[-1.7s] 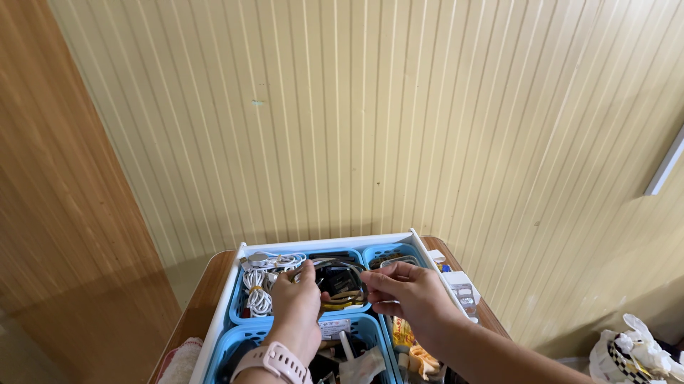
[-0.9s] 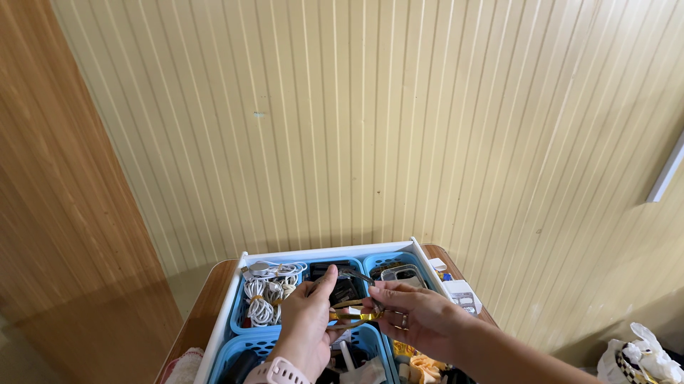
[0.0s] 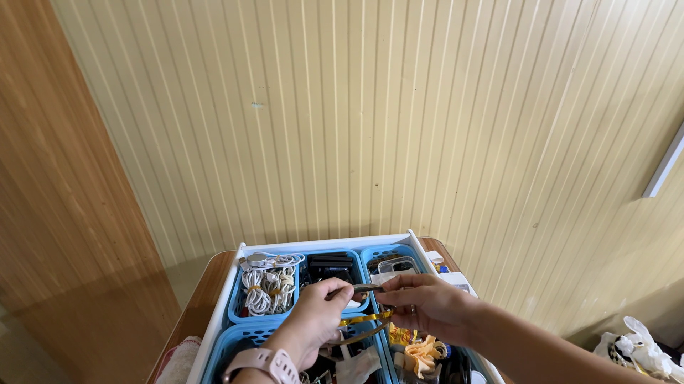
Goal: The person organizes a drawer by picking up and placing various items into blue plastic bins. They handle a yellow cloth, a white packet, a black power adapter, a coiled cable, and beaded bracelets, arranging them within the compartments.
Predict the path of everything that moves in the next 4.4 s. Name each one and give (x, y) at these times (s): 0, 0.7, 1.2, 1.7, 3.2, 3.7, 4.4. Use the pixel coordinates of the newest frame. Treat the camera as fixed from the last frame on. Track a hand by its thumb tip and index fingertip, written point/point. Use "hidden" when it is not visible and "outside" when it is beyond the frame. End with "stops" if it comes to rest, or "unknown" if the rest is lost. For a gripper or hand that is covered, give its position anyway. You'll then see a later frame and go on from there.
bunch of gold and silver bangles: (358, 314) (370, 306) (365, 318) (353, 342) (336, 311) (350, 312) (361, 277)
left hand: (352, 289)/(358, 299) (357, 281)/(350, 295) (349, 304)/(346, 318) (358, 317)/(355, 332) (317, 276)/(326, 308) (337, 272)/(336, 296) (365, 278)/(384, 293)
right hand: (385, 293)/(386, 293) (382, 290)/(382, 283) (382, 298)/(378, 294) (358, 344)/(363, 296) (347, 329)/(358, 330) (361, 328)/(359, 310) (371, 320)/(379, 292)

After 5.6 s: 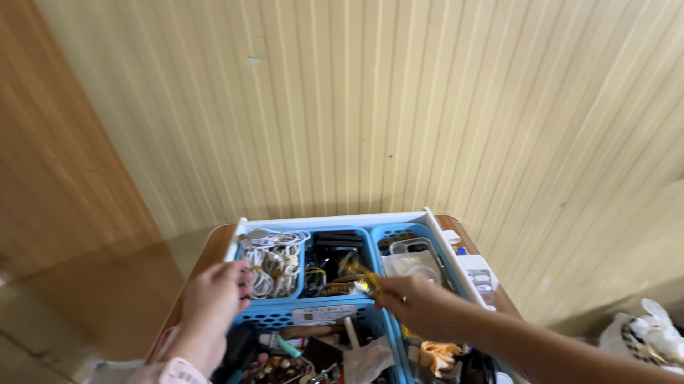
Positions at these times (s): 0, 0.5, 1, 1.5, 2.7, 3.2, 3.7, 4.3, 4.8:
bunch of gold and silver bangles: (361, 279) (270, 345) (286, 348) (279, 362) stops
brown beaded bracelet: (276, 370) (276, 370) (276, 370) (276, 370) (263, 350) (266, 328) (267, 287) (212, 344) (213, 372)
left hand: (237, 267)/(250, 266) (272, 319)/(277, 308) (282, 341)/(287, 352) (270, 342)/(269, 341) (267, 343)/(264, 336) (243, 351)/(253, 321) (278, 347)/(293, 323) (209, 279)/(251, 277) (196, 282)/(236, 285)
right hand: (383, 302)/(381, 306) (320, 347)/(297, 314) (334, 353)/(329, 340) outside/(329, 378) outside/(281, 360) (273, 364)/(279, 361) (259, 271)/(250, 280) (188, 332)/(210, 314) (152, 316)/(156, 285)

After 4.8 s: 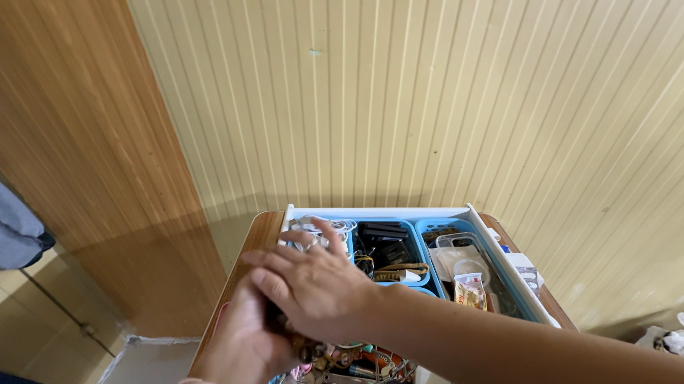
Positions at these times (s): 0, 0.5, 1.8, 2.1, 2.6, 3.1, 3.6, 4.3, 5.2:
brown beaded bracelet: (294, 336) (233, 315) (275, 305) (257, 307) (284, 317) (324, 348) (326, 371) (313, 379) (313, 379)
pink beaded bracelet: (305, 369) hidden (293, 373) (290, 376) (344, 311) (344, 293) (340, 286) (322, 267) (347, 254)
left hand: (270, 256)/(304, 262) (234, 270)/(240, 284) (297, 273)/(289, 278) (282, 270)/(273, 276) (316, 315)/(310, 306) (330, 368)/(327, 334) (316, 375)/(311, 350) (349, 316)/(322, 269) (325, 262)/(314, 272)
right hand: (256, 275)/(247, 252) outside/(301, 380) (321, 377)/(323, 368) (304, 375)/(310, 364) (348, 258)/(341, 276) (349, 233)/(365, 246) (345, 230)/(365, 244) (345, 192)/(364, 210) (408, 193)/(429, 211)

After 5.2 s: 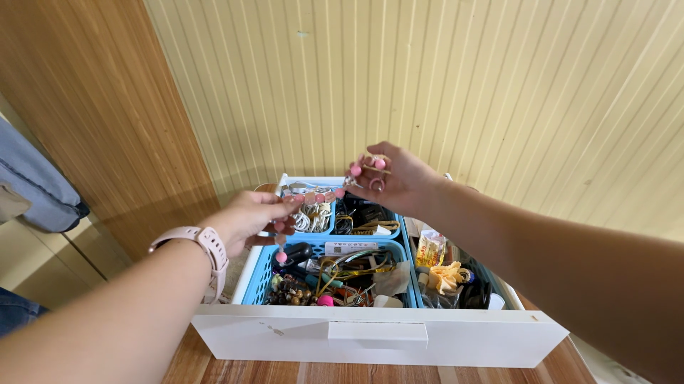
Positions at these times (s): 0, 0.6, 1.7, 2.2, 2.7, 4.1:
pink beaded bracelet: (315, 197) (332, 172) (233, 194) (270, 267) (272, 295) (273, 296)
thin tan cord: (325, 284) (325, 284) (325, 284) (325, 284) (325, 284) (334, 214)
left hand: (299, 206)/(292, 216) (318, 137)/(322, 167) (266, 165)/(259, 192) (305, 307)/(299, 277) (287, 305)/(293, 292) (333, 215)/(333, 221)
right hand: (367, 150)/(383, 163) (323, 196)/(328, 176) (276, 212)/(283, 224) (327, 197)/(322, 208) (340, 214)/(336, 222) (354, 210)/(347, 219)

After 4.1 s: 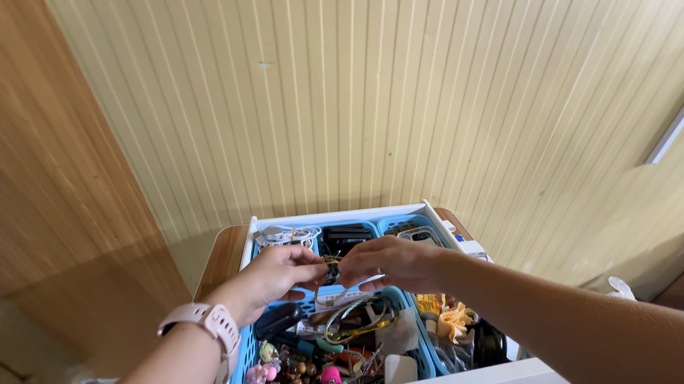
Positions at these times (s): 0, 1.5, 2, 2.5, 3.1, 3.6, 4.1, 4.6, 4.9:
metal eyelash curler with teal handles: (366, 370) (366, 370) (366, 370) (366, 370) (349, 381) (388, 248) (384, 244) (370, 255) (347, 379)
left hand: (324, 267)/(323, 272) (345, 359)/(338, 348) (345, 383)/(338, 362) outside/(334, 365) (310, 338)/(311, 325) outside/(359, 369) (356, 375)/(347, 369) (292, 270)/(292, 268) (274, 265)/(275, 267)
right hand: (349, 258)/(339, 267) (536, 322)/(546, 327) (504, 281)/(524, 294) (388, 274)/(399, 295) (370, 371)/(368, 366) (420, 243)/(417, 251) (418, 236)/(418, 243) (406, 254)/(406, 261) (374, 370)/(371, 363)

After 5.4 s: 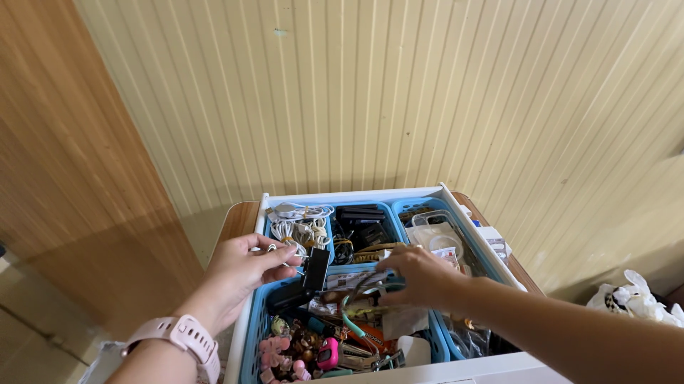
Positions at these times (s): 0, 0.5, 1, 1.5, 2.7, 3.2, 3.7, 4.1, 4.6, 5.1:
bunch of gold and silver bangles: (371, 295) (374, 306) (383, 310) stops
large black binder clip: (312, 269) (305, 263) (327, 291) (347, 317) (325, 309) stops
black oval power adapter: (287, 295) (287, 295) (287, 295) (306, 294) (341, 231) (379, 218) (371, 252) (364, 253) (375, 252) (375, 252)
left hand: (290, 248)/(287, 251) (281, 241)/(282, 245) (302, 256)/(308, 269) (293, 299)/(286, 300) (338, 246)/(328, 225) (300, 254)/(287, 237) (298, 271)/(282, 236) (300, 269)/(280, 234) (307, 258)/(285, 240) (451, 308)/(445, 297)
right hand: (381, 301)/(377, 272) (386, 285)/(385, 282) (379, 265)/(379, 260) (357, 307)/(352, 304) (340, 222)/(334, 224) (389, 227)/(390, 212) (380, 257)/(368, 244) (389, 261)/(380, 254) (433, 210)/(429, 206) (440, 274)/(446, 270)

